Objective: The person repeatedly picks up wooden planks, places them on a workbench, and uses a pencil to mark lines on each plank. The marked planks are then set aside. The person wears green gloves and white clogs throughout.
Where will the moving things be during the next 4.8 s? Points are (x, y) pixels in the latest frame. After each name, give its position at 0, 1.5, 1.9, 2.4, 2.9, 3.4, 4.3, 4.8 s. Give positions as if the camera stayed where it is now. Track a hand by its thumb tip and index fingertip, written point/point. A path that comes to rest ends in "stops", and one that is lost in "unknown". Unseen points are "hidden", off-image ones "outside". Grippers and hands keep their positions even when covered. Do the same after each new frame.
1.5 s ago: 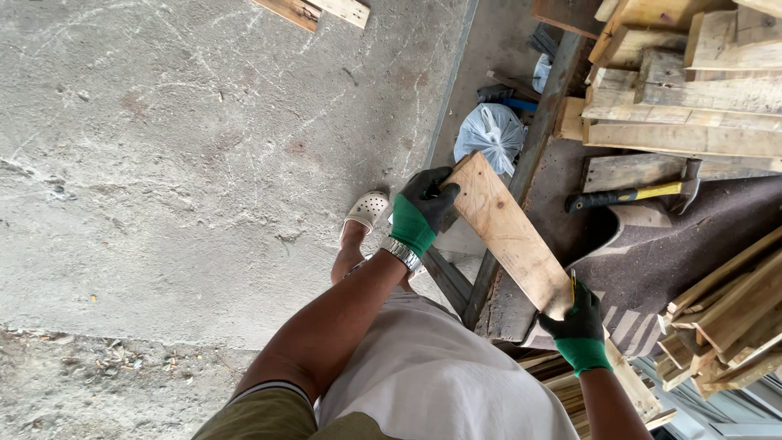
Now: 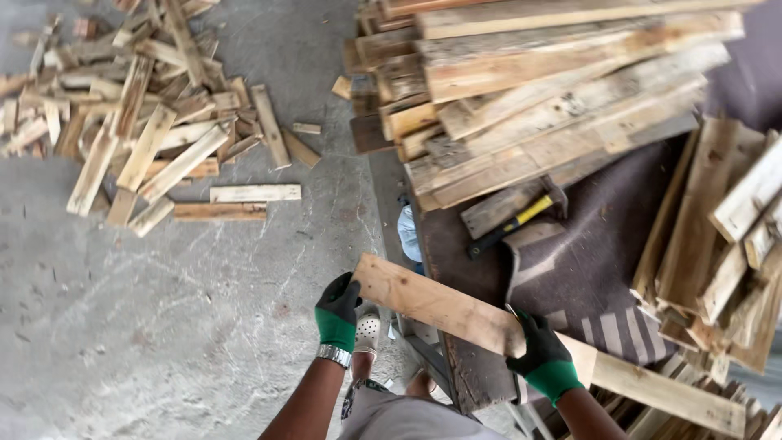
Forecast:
short wide orange-tan plank: (470, 318) (485, 338) (482, 337) (486, 338) (482, 337) (482, 337) (488, 270) (483, 287)
yellow pencil: (514, 315) (620, 407) (632, 414) (627, 409) (661, 430) (661, 437) outside outside
long tan plank with dark knots: (580, 364) (570, 377) (567, 374) (570, 373) (560, 373) (559, 370) outside outside
left hand: (355, 280)/(351, 271) (513, 383)/(555, 341) (513, 383)/(553, 343) (515, 383)/(556, 342) (513, 382)/(554, 341) (514, 384)/(554, 341) (459, 323)/(496, 255) (455, 326)/(499, 262)
right hand: (507, 360)/(519, 306) (615, 406)/(612, 389) (627, 412)/(621, 400) (625, 408)/(617, 396) (654, 423)/(649, 409) (656, 425)/(646, 414) outside outside

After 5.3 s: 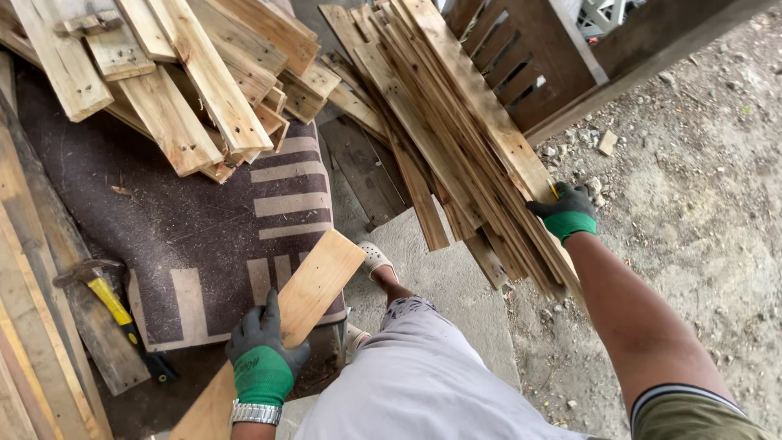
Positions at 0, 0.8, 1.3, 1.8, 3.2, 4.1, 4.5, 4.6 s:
short wide orange-tan plank: (263, 354) (253, 328) (248, 327) (243, 323) (335, 330) (220, 409) outside outside
yellow pencil: (553, 191) (227, 114) (301, 153) (328, 181) (376, 281) (261, 345) (243, 370) (249, 355)
long tan plank with dark knots: (513, 153) (432, 151) stops
long pale plank with a brown streak: (202, 61) (202, 61) (237, 67) (274, 155) (290, 238) (322, 243) (312, 258) (314, 254)
left hand: (304, 346)/(270, 290) (292, 321)/(244, 301) (278, 305)/(261, 297) (275, 307)/(277, 293) outside outside outside outside
right hand: (526, 206)/(555, 186) (212, 140)/(232, 80) (298, 179)/(297, 179) (295, 151)/(291, 161) (396, 298)/(347, 270) (285, 362)/(233, 340) (271, 384)/(210, 365) (279, 369)/(221, 345)

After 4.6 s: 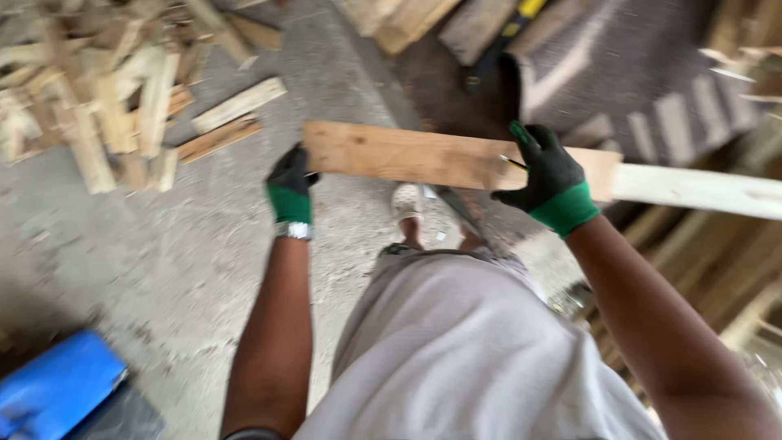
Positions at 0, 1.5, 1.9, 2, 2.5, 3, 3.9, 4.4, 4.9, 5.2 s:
short wide orange-tan plank: (461, 160) (450, 166) (513, 172) (506, 170) (492, 168) (485, 167) (476, 167) (475, 165) (454, 66) (514, 171)
yellow pencil: (516, 163) (673, 215) (675, 212) (661, 205) (636, 220) (644, 215) (684, 214) (646, 207) outside outside
long pale plank with a brown streak: (623, 182) (606, 184) (628, 184) (625, 182) (608, 186) (600, 184) (594, 185) (589, 195) (672, 400) (741, 377)
left hand: (300, 139)/(300, 131) (384, 146)/(359, 118) (567, 217)/(600, 158) (564, 209)/(602, 156) (554, 207)/(589, 159) (555, 207)/(588, 160) (562, 206)/(598, 158) (541, 200)/(583, 137) (527, 150)/(587, 18) (569, 226)/(607, 128)
right hand: (506, 198)/(523, 130) (688, 199)/(659, 197) (669, 202)/(659, 194) (654, 200)/(648, 186) (628, 219)/(625, 207) (635, 211)/(630, 198) (689, 223)/(682, 218) (652, 223)/(661, 184) outside outside

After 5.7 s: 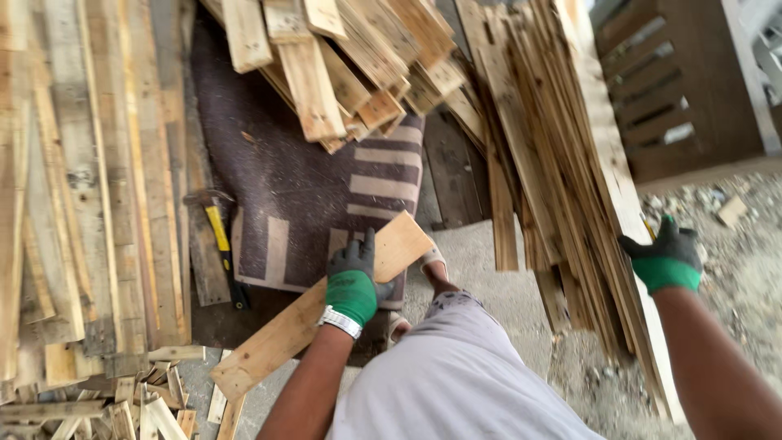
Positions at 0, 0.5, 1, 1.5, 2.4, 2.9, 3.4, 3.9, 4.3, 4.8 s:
short wide orange-tan plank: (320, 308) (320, 298) (320, 298) (320, 298) (320, 298) (320, 298) (318, 302) (321, 301) (313, 344) (330, 348)
yellow pencil: (649, 229) (468, 214) (485, 215) (339, 145) (440, 251) (471, 283) (358, 262) (352, 258) (353, 281) (355, 310)
long pale plank with a brown streak: (626, 202) (599, 136) stops
long pale cracked plank: (244, 27) (244, 27) (170, 7) (292, 156) (442, 231) (438, 256) (427, 262) (426, 261) (461, 221) (457, 227)
left hand: (391, 281)/(368, 228) (247, 91)/(239, 99) (132, 104)/(146, 106) (179, 425)/(184, 409) (223, 422)/(230, 405) (228, 421)/(237, 411) (239, 431)/(227, 419) (240, 431)/(226, 423) (233, 435)/(233, 422) (233, 433)/(237, 421)
right hand: (613, 235)/(658, 212) (462, 219)/(457, 206) (477, 221)/(474, 211) (324, 129)/(302, 118) (443, 237)/(437, 240) (439, 251)/(441, 263) (376, 280)/(343, 244) (380, 286)/(347, 249) (378, 319)/(347, 290) (377, 329)/(346, 296)

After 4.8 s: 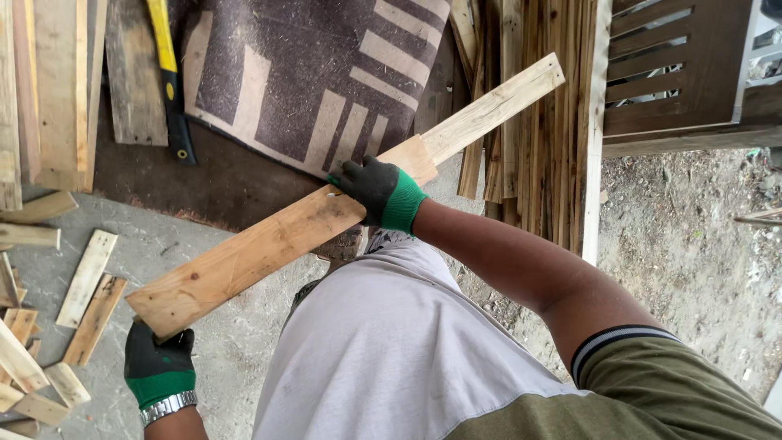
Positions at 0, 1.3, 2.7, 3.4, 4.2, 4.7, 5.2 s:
short wide orange-tan plank: (287, 237) (298, 238) (227, 286) (208, 305) (211, 302) (214, 300) (234, 287)
yellow pencil: (338, 193) (333, 203) (223, 291) (230, 283) (231, 280) stops
long pale cracked plank: (434, 144) (415, 153) (293, 237) (273, 267) (272, 261) (272, 257) (298, 239)
left hand: (139, 319)/(144, 307) (144, 330)/(143, 323) (175, 318)/(162, 312) (178, 317)/(157, 315) (182, 313)/(164, 310) (177, 319)/(163, 312) (183, 313)/(169, 308)
right hand: (360, 220)/(333, 174) (353, 226)/(317, 186) (255, 302)/(178, 280) (259, 294)/(181, 275) (265, 292)/(183, 276) (264, 292)/(184, 272) (267, 292)/(193, 264)

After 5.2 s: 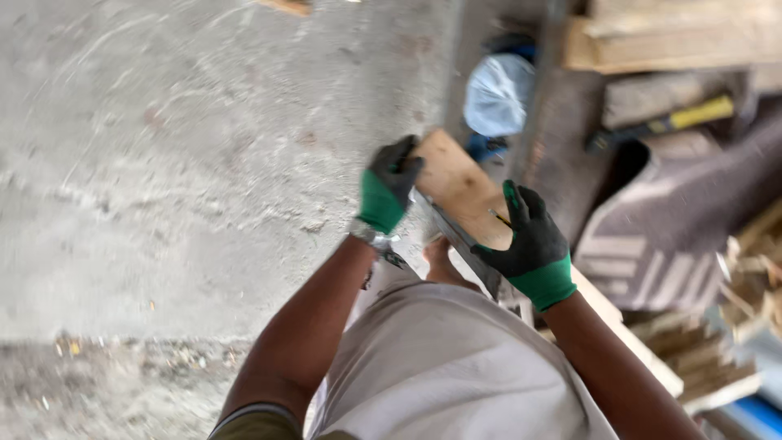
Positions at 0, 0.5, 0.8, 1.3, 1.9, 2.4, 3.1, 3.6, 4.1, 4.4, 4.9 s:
short wide orange-tan plank: (495, 226) (518, 246) (543, 271) (547, 278) (548, 277) (543, 273) (543, 272) (538, 269) (540, 270) (604, 314) (585, 246)
yellow pencil: (502, 220) (631, 388) (617, 397) (604, 362) (604, 373) (590, 380) (613, 394) (619, 384) (603, 343) (603, 350) outside
long pale cracked plank: (586, 293) (642, 350) (627, 350) (591, 322) (580, 319) (575, 319) (578, 320) (576, 318) (583, 319) (593, 339) outside
left hand: (417, 158)/(409, 138) (468, 211)/(485, 167) (549, 327)/(608, 315) (534, 311)/(582, 304) (530, 303)/(577, 300) (526, 303)/(574, 300) (528, 304)/(575, 300) (527, 303)/(575, 300) (532, 306)/(584, 300) (579, 325)/(658, 316) (560, 277)/(644, 226)
right hand: (478, 249)/(512, 184) (643, 379)/(623, 366) (622, 380)/(617, 371) (606, 352)/(613, 343) (604, 357)/(609, 354) (588, 363)/(594, 359) (614, 374)/(616, 368) (616, 372)/(623, 366) (595, 361)/(622, 332) (591, 369)/(620, 347) outside

